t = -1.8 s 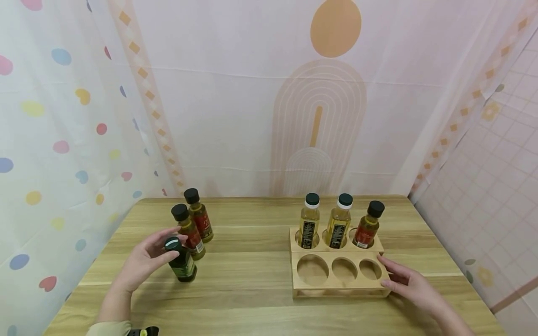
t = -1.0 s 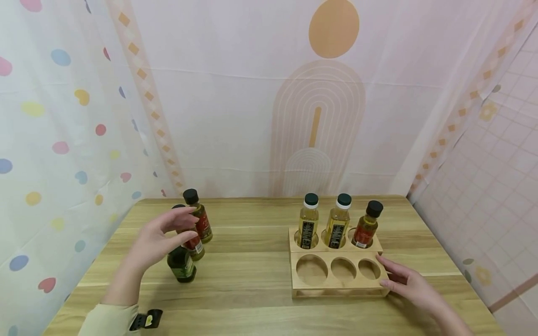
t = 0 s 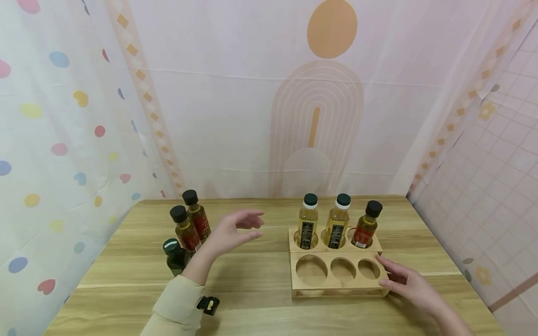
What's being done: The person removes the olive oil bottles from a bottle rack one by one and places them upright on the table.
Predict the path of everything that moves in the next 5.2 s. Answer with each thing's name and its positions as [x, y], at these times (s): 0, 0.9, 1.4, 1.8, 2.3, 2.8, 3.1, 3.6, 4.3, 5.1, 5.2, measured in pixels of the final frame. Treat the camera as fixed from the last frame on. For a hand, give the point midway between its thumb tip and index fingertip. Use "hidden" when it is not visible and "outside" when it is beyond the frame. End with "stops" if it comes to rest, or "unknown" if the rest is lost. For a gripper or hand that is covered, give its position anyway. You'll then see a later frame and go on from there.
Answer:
clear olive oil bottle with black label: [308, 224] [308, 224] [308, 224] [308, 224] [307, 224] [307, 225] [307, 221] [302, 211] [269, 210] [235, 215] [233, 216]
left hand: [251, 223] [286, 214] [294, 207] [296, 203] [300, 200] [300, 202] [299, 197] [291, 186] [258, 186] [224, 190] [221, 190]

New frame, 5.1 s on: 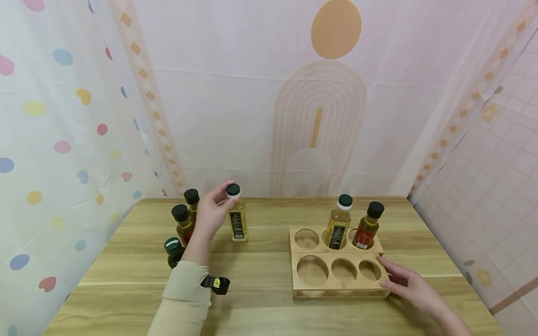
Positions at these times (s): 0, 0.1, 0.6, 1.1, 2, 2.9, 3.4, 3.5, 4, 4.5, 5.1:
clear olive oil bottle with black label: [237, 215] [235, 215] [228, 216] stops
left hand: [225, 190] [222, 190] [215, 190] [213, 190] [211, 190] [213, 178] [231, 185] [236, 188] [264, 201] [292, 207] [315, 209]

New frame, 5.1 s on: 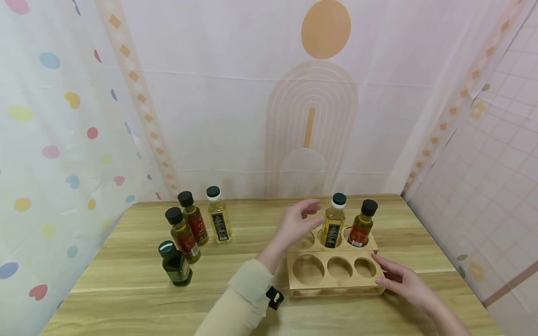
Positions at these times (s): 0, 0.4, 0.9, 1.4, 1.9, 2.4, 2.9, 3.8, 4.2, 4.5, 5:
clear olive oil bottle with black label: [333, 223] [333, 223] [333, 223] [333, 223] [333, 223] [332, 223] [335, 220] [304, 220] [285, 220] [271, 221] [249, 227]
left hand: [309, 208] [320, 205] [325, 202] [325, 199] [326, 201] [324, 201] [327, 194] [293, 193] [273, 193] [258, 194] [235, 201]

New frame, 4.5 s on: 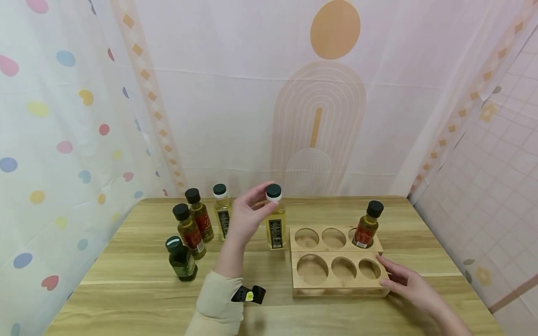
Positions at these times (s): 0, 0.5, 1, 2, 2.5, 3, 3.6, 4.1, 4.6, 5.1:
clear olive oil bottle with black label: [276, 220] [254, 225] [236, 230] [222, 231] stops
left hand: [264, 193] [241, 199] [223, 204] [207, 205] [206, 207] [206, 208] [197, 211] [205, 216] [236, 227] [273, 242]

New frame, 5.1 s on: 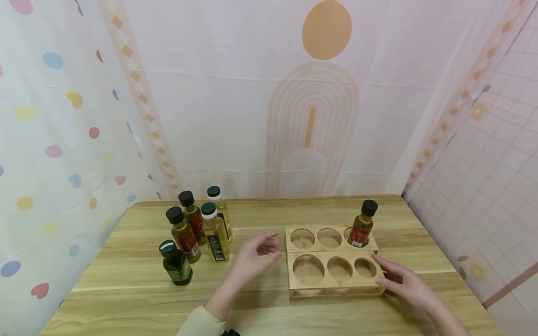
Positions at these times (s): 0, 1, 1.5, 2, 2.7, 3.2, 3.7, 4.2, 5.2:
olive oil bottle with red label: [362, 226] [362, 226] [362, 226] [362, 226] [362, 225] [362, 227] [360, 228] [360, 222] [327, 228]
left hand: [269, 243] [338, 249] [343, 225] [348, 213] [354, 210] [354, 211] [353, 211] [352, 204] [320, 206]

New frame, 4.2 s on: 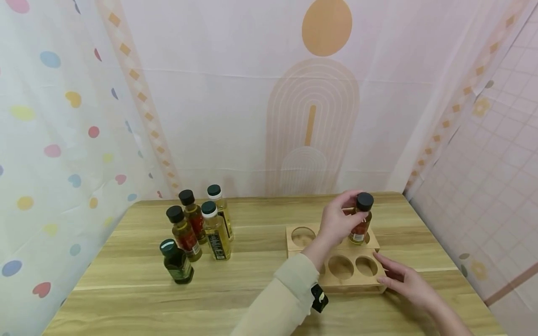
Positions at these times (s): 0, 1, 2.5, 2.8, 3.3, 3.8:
olive oil bottle with red label: [361, 220] [328, 227] [261, 238] [252, 243] [228, 251] [212, 258]
left hand: [353, 202] [321, 204] [250, 216] [239, 220] [215, 229] [197, 234]

